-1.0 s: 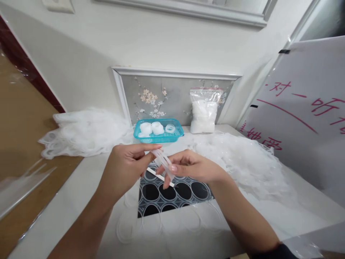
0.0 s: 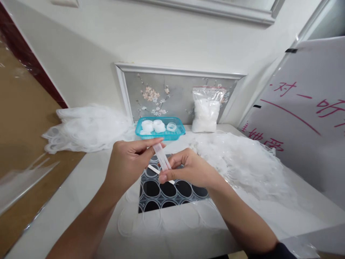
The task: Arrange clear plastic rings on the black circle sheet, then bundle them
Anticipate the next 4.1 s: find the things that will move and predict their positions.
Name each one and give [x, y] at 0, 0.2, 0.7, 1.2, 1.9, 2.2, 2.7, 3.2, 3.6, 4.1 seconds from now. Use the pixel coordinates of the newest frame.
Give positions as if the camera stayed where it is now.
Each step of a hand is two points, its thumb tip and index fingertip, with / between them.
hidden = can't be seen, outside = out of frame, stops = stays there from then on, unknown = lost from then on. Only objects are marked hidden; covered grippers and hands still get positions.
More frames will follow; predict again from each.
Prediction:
bundle of translucent white plastic rings: [162, 158] [169, 153] [187, 159] [175, 156] [151, 125] [141, 132] [141, 137] [137, 135] hidden hidden
white stick-shaped tweezers: [158, 172] [158, 172] [158, 172] [158, 172] [158, 172] [158, 172] [158, 172] [158, 172] [142, 168] [237, 199]
clear plastic sheet with ring pattern: [171, 196] [171, 196] [171, 196] [171, 196] [171, 196] [171, 196] [171, 196] [171, 196] [171, 196] [174, 186]
left hand: [158, 146]/[162, 142] [165, 167]/[175, 169] [177, 188]/[180, 194] [176, 169]/[178, 166] [124, 150]/[122, 140] [120, 147]/[118, 140] [131, 153]/[127, 147] [133, 155]/[128, 148] [143, 163]/[139, 155] [132, 191]/[134, 187]
right hand: [161, 183]/[160, 177] [171, 181]/[158, 151] [216, 172]/[168, 143] [163, 161]/[159, 142] [149, 130]/[152, 125] [142, 138]/[143, 133] [145, 138]/[148, 140] [151, 158]/[158, 160] [166, 177]/[170, 179] [215, 175]/[225, 181]

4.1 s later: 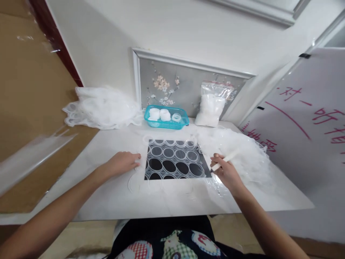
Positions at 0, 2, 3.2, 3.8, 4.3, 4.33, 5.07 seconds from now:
white stick-shaped tweezers: [224, 160] hidden [200, 138] [162, 140] [161, 135] [161, 135] [174, 128]
clear plastic sheet with ring pattern: [172, 165] [183, 136] [177, 158] stops
left hand: [139, 163]/[140, 161] [146, 134]/[144, 137] [155, 136]/[153, 134] [153, 157]/[154, 152] [154, 157]/[153, 153] stops

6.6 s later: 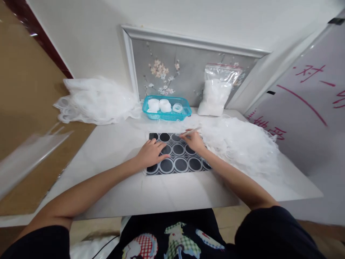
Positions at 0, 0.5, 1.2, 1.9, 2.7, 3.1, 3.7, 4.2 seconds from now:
white stick-shaped tweezers: [189, 132] [186, 137] [194, 120] [196, 135] [214, 119] [206, 134] [207, 135] [199, 140]
left hand: [170, 157]/[167, 146] [180, 160]/[175, 147] [180, 160]/[174, 147] [187, 158]/[183, 145] [193, 151]/[182, 145] [197, 155]/[194, 143] stops
right hand: [181, 134]/[179, 136] [178, 139]/[177, 141] [186, 126]/[182, 127] [188, 138]/[186, 139] [207, 119]/[203, 120] [199, 136]/[197, 138] stops

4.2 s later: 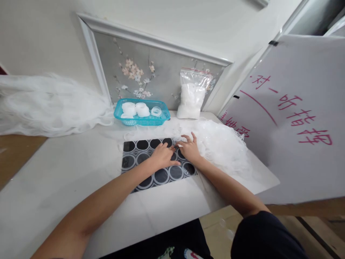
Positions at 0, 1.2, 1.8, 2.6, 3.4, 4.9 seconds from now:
white stick-shaped tweezers: [180, 146] [146, 154] [147, 155] [164, 155] [163, 170] [189, 146]
left hand: [179, 164]/[175, 151] [132, 188]/[131, 178] [133, 189]/[131, 179] [141, 191]/[141, 177] [141, 193]/[142, 177] [163, 180]/[160, 170]
right hand: [180, 143]/[176, 144] [129, 167]/[131, 167] [128, 169]/[131, 168] [149, 161]/[148, 162] [148, 172]/[146, 173] [178, 145]/[175, 147]

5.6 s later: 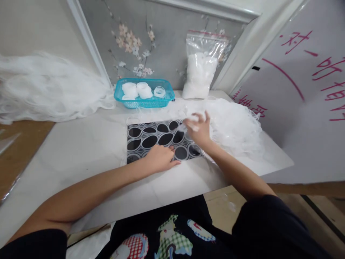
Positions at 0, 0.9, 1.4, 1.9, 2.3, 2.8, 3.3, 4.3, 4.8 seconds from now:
white stick-shaped tweezers: [188, 125] [207, 131] [191, 141] [194, 124] [164, 133] [152, 152] [151, 170] [183, 131] [192, 132]
left hand: [180, 162]/[172, 153] [194, 160]/[188, 146] [194, 160]/[188, 148] [154, 188]/[153, 168] [147, 197]/[141, 178] [150, 204]/[139, 181] [150, 205]/[139, 180] [119, 159]/[131, 139] [88, 168]/[152, 155]
right hand: [187, 124]/[181, 125] [191, 136]/[187, 138] [193, 135]/[186, 136] [180, 131]/[177, 132] [155, 145]/[154, 147] [134, 167]/[134, 170] [136, 173]/[133, 175] [175, 131]/[172, 135] [172, 134]/[170, 135]

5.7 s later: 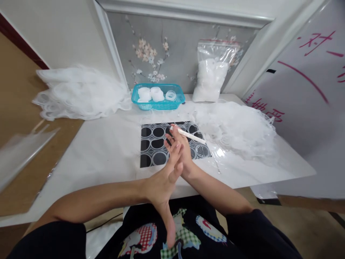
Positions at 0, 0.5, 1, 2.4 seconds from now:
white stick-shaped tweezers: [189, 135] [185, 131] [192, 120] [197, 161]
left hand: [183, 230]/[189, 168] [179, 222]/[193, 153] [141, 169]/[145, 137] [125, 147]/[152, 129]
right hand: [175, 126]/[171, 125] [175, 121]/[171, 121] [183, 107]/[178, 104] [169, 145]/[166, 146]

